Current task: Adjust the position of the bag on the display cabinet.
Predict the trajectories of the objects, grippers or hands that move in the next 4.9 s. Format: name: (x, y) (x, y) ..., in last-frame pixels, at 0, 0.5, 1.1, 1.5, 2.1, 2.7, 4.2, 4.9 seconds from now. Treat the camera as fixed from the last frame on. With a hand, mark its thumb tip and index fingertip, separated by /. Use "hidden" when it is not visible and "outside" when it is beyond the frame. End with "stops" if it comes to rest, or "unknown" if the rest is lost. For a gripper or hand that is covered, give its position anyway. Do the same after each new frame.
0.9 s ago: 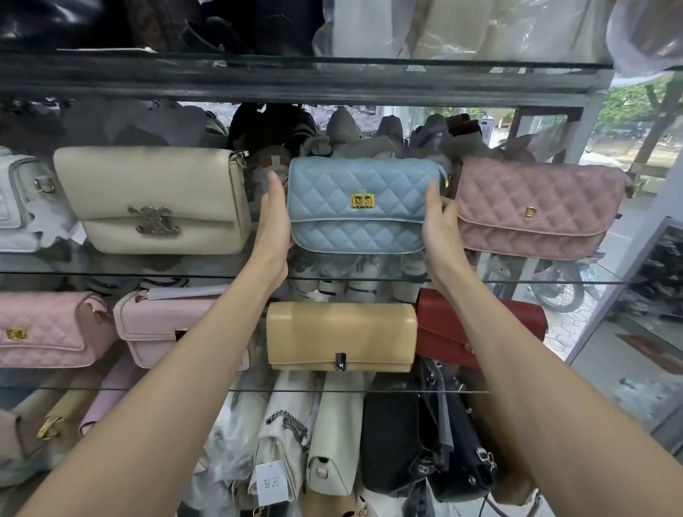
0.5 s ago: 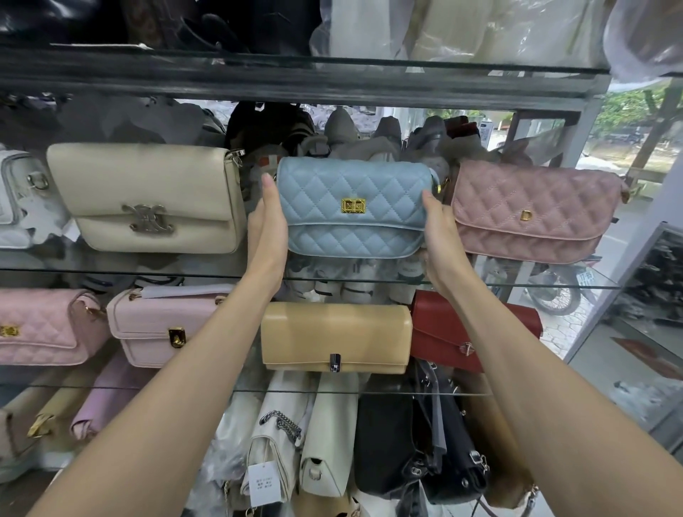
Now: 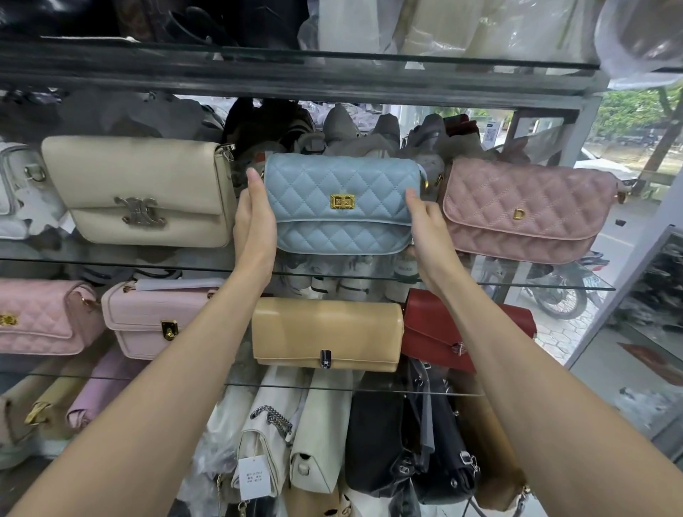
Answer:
dusty pink quilted handbag with D emblem: (525, 211) (525, 211) (525, 211) (525, 211) (537, 212) (520, 211) (507, 214) (509, 215)
left hand: (255, 170)/(278, 182) (251, 168)/(272, 180) (253, 176)/(269, 184) (253, 201)/(247, 202) (463, 196)/(475, 197) (462, 168)/(462, 183) (445, 191)/(444, 192) (464, 187)/(443, 190)
right hand: (408, 184)/(401, 201) (399, 191)/(398, 207) (397, 192)/(396, 204) (414, 192)/(408, 205) (628, 199)/(613, 201) (648, 189)/(605, 200) (660, 204)/(588, 200) (660, 200)/(602, 204)

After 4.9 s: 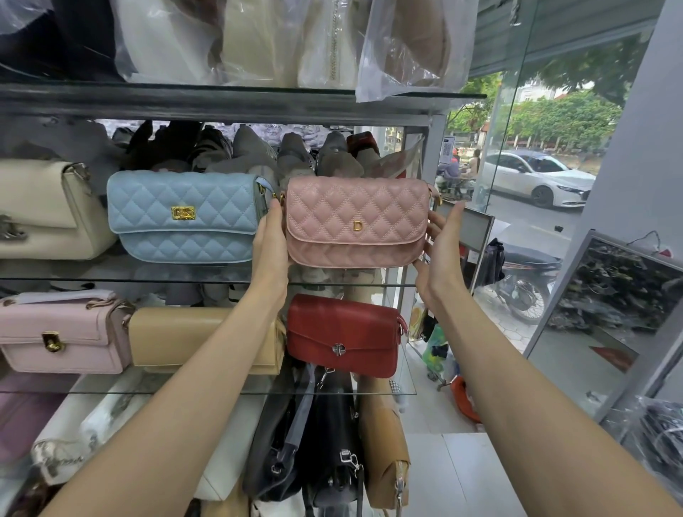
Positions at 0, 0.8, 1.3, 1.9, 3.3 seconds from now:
left hand: (277, 197)/(290, 201) (292, 313)/(302, 321) (285, 313)/(280, 326) (279, 320)/(292, 327) (281, 323)/(295, 330)
right hand: (458, 204)/(417, 209) (427, 315)/(413, 321) (399, 324)/(402, 326) (435, 321)/(417, 328) (439, 327)/(425, 335)

